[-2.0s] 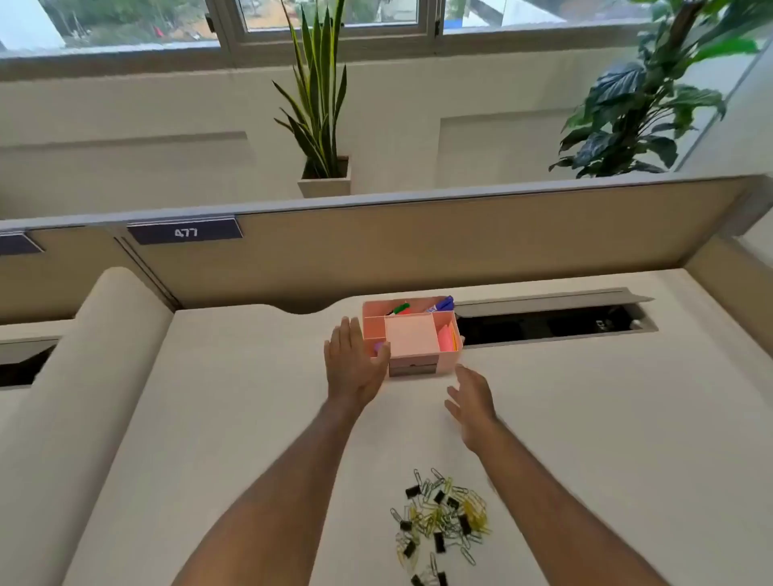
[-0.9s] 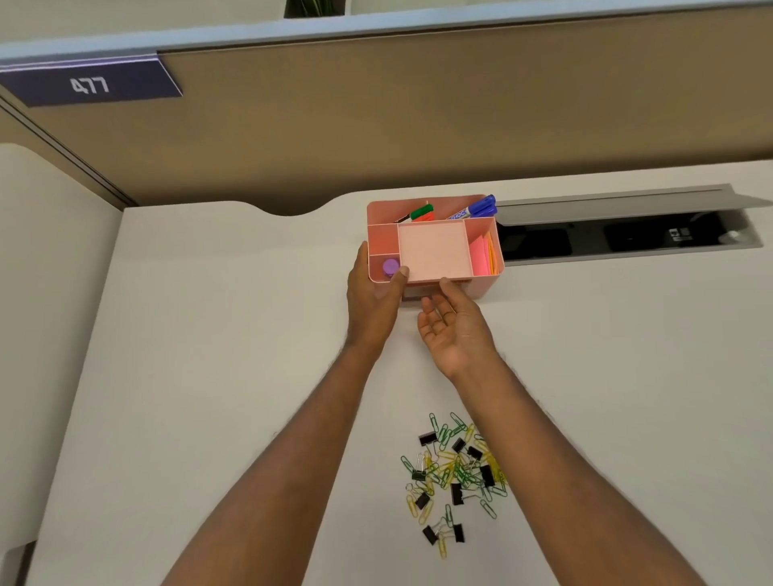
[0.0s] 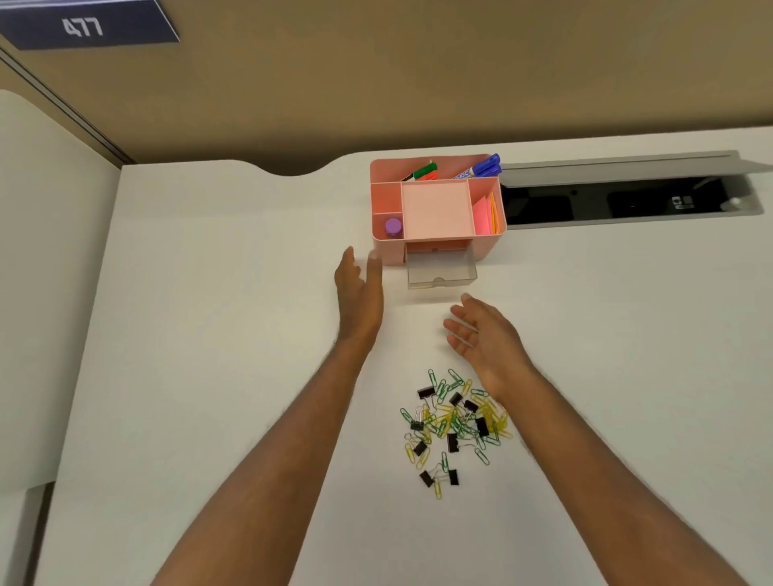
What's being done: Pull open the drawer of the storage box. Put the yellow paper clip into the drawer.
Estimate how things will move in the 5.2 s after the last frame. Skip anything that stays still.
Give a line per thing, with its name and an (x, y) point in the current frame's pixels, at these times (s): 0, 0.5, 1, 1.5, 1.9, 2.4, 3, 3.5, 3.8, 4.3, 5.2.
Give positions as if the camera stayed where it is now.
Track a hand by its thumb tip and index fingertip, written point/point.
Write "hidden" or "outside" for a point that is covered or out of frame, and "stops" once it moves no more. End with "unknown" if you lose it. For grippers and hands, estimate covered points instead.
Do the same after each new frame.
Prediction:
bunch of yellow paper clips: (494, 419) (494, 419) (493, 431) (502, 440) (515, 436) (470, 291) (441, 305) stops
green paper clip: hidden hidden hidden (455, 391) (460, 404) (442, 359) (435, 275) (438, 292) stops
bunch of yellow paper clips: hidden hidden hidden hidden hidden hidden hidden hidden (484, 423) (484, 431) (490, 405)
bunch of green and yellow paper clips: hidden hidden hidden hidden hidden hidden hidden hidden hidden (443, 428) (430, 416)
left hand: (378, 255)/(355, 248) (443, 394)/(425, 363) (441, 402)/(441, 389) (456, 403)/(450, 380) (452, 404)/(454, 407) (436, 364)/(438, 362) (421, 272)/(426, 269) (442, 321)/(446, 313) (440, 414)/(442, 377) (443, 444)/(443, 407) (419, 417)/(435, 413)
right hand: (460, 301)/(456, 301) (505, 424)/(485, 386) (509, 448)/(495, 418) (509, 445)/(505, 440) (511, 437)/(512, 433) (475, 289)/(471, 283) (474, 276)/(464, 268) (496, 427)/(492, 387) (489, 457)/(477, 397) (497, 441)/(488, 434) (495, 416)/(492, 409)

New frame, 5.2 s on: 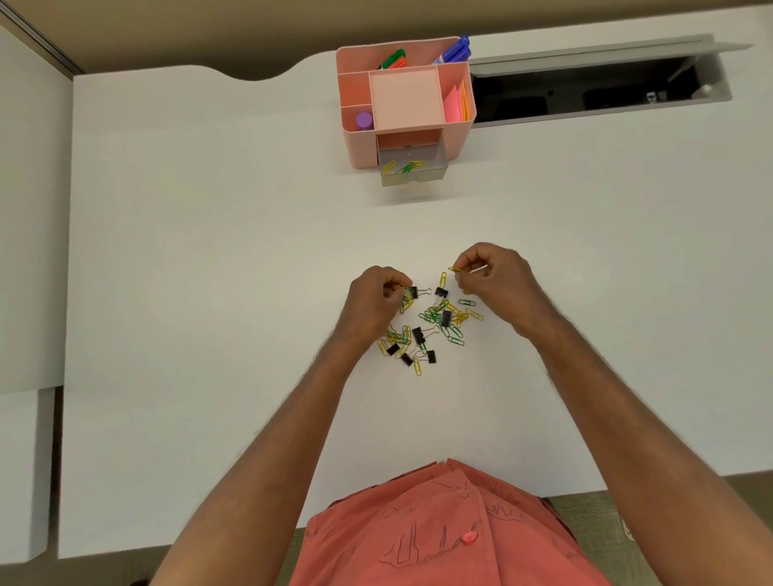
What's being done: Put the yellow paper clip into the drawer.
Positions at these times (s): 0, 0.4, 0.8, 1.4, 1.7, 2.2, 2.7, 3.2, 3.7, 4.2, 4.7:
bunch of yellow paper clips: (457, 269) (427, 166) (410, 165) hidden hidden hidden hidden hidden hidden hidden hidden
bunch of green and yellow paper clips: (405, 291) (400, 264) (391, 168) (407, 155) (404, 153) hidden hidden hidden hidden hidden hidden
bunch of yellow paper clips: hidden (462, 309) (462, 309) (462, 309) (462, 309) (459, 310) (472, 312) (450, 179) (414, 162) hidden hidden
bunch of green paper clips: hidden (393, 288) (393, 288) (393, 288) (393, 288) (400, 293) (402, 297) (395, 229) (403, 146) (412, 156) hidden
left hand: (394, 290)/(409, 286) (387, 267)/(396, 261) (376, 178)/(384, 164) (390, 145)/(405, 147) (391, 264)/(388, 245) (389, 297)/(393, 291) (396, 303)/(399, 301) (388, 238)/(390, 235) (390, 148)/(392, 144) (394, 198)/(399, 189) (385, 343)/(365, 331)
right hand: (461, 279)/(458, 272) (432, 172)/(428, 166) (416, 145)/(406, 147) (476, 215)/(467, 209) (463, 312)/(461, 276) (458, 319)/(456, 306) (470, 320)/(465, 314) (445, 189)/(440, 182) (431, 149)/(423, 143) (475, 283)/(471, 271) (451, 343)/(458, 311)

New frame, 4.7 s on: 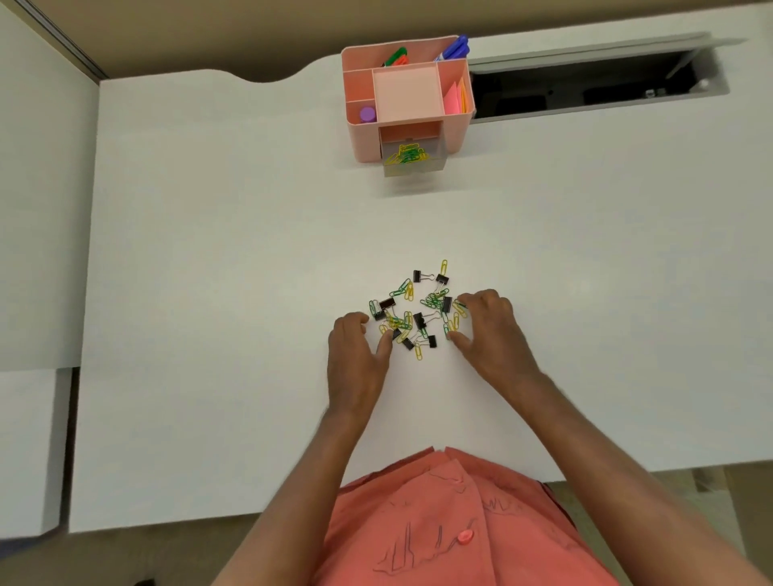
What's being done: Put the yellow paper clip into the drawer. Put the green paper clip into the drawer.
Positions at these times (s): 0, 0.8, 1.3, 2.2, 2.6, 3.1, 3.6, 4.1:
bunch of yellow and green paper clips: (457, 317) (459, 331) (465, 331) (422, 148) (411, 150) hidden hidden hidden
bunch of green and yellow paper clips: (397, 323) (402, 326) (399, 327) (380, 170) (401, 139) (408, 146) hidden hidden
green paper clip: hidden hidden hidden (453, 319) (453, 319) (453, 319) (447, 330) (452, 341)
left hand: (388, 334)/(369, 321) (402, 329)/(397, 324) (395, 331)/(402, 327) (376, 179)/(383, 164) (395, 140)/(402, 129) (383, 262)/(384, 254) (397, 332)/(389, 318) (398, 335)/(402, 333)
right hand: (454, 336)/(462, 303) (463, 337)/(457, 328) (466, 337)/(455, 331) (431, 146)/(421, 141) (442, 156)/(433, 151) (473, 302)/(472, 287) (458, 338)/(447, 325) (462, 340)/(457, 337)

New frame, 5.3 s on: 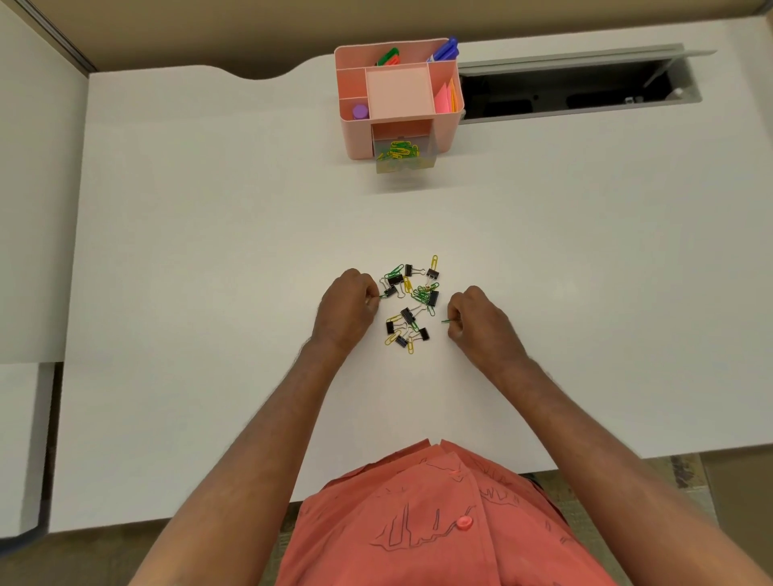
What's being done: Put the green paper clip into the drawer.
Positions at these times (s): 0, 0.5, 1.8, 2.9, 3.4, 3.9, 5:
green paper clip: (448, 320) (451, 322) (400, 140) hidden hidden hidden hidden
green and yellow paper clips: (379, 296) (369, 300) (390, 122) hidden hidden hidden hidden
black binder clip: (432, 274) (432, 274) (432, 274) (452, 277) hidden hidden hidden
left hand: (368, 299)/(372, 301) (353, 304)/(361, 306) (383, 124)/(388, 117) (386, 287)/(391, 284) (407, 295)/(410, 273) (402, 288)/(407, 287) (397, 289)/(404, 292)
right hand: (458, 324)/(455, 321) (467, 324)/(460, 323) (426, 145)/(421, 142) (451, 290)/(452, 278) (418, 307)/(431, 284) (431, 294)/(431, 289) (451, 288)/(439, 286)

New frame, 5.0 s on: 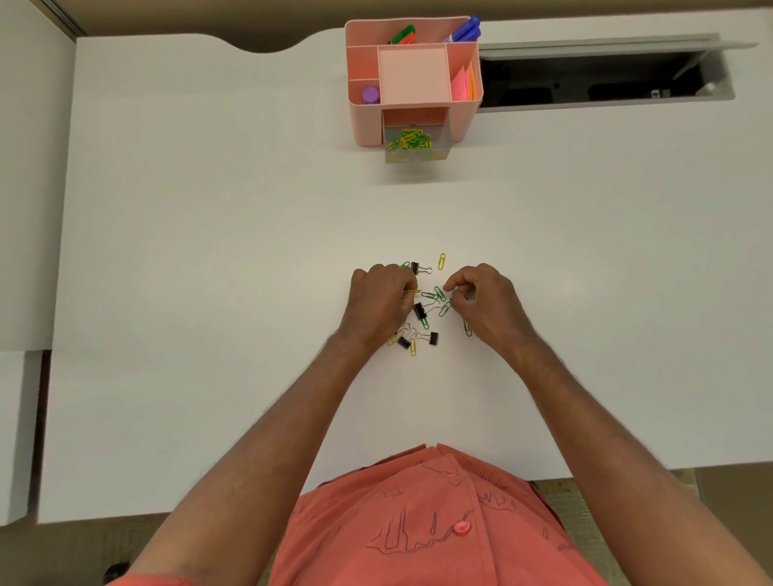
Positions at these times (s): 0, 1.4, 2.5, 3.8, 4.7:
bunch of yellow paper clips: (414, 291) hidden (406, 131) hidden hidden
left hand: (403, 291)/(409, 294) (413, 300)/(422, 303) (391, 128)/(400, 125) (387, 277)/(388, 281) (392, 356)/(394, 354)
right hand: (459, 293)/(447, 290) (461, 279)/(457, 273) (452, 129)/(437, 124) (447, 310)/(443, 298) (466, 298)/(462, 288)

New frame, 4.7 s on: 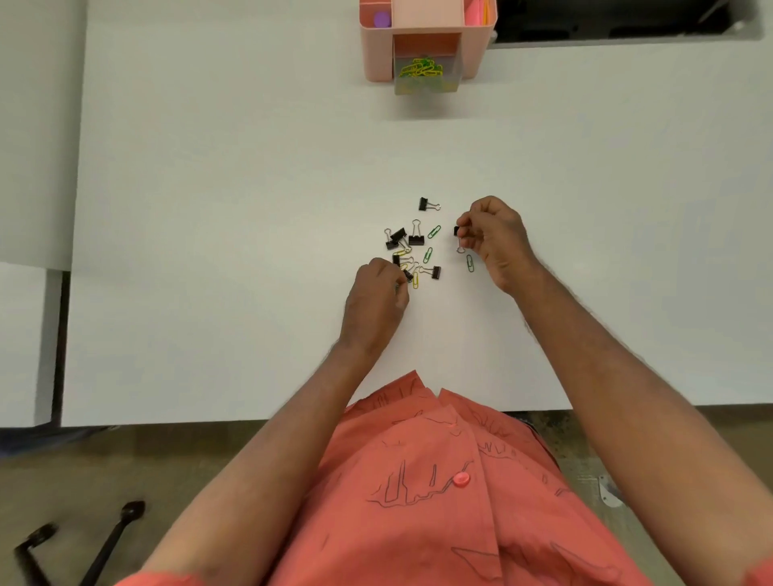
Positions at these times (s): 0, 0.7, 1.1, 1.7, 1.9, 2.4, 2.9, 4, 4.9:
bunch of green paper clips: hidden hidden hidden (445, 252) (470, 249) (444, 74) (430, 64) hidden hidden
yellow paper clip: hidden (405, 269) (402, 268) (405, 281) (406, 282) (406, 208) hidden hidden hidden
left hand: (398, 287)/(401, 285) (395, 277)/(399, 274) (393, 275)/(396, 264) (397, 284)/(402, 286) (396, 292)/(400, 297) (396, 208)/(403, 208) (401, 47)/(408, 52) (407, 280)/(398, 280) (396, 246)/(404, 248)
right hand: (473, 230)/(469, 217) (441, 243)/(442, 243) (443, 251)/(432, 252) (448, 254)/(449, 256) (468, 244)/(465, 244) (462, 74)/(445, 72) (474, 61)/(457, 59) (468, 267)/(469, 266) (430, 256)/(427, 251)

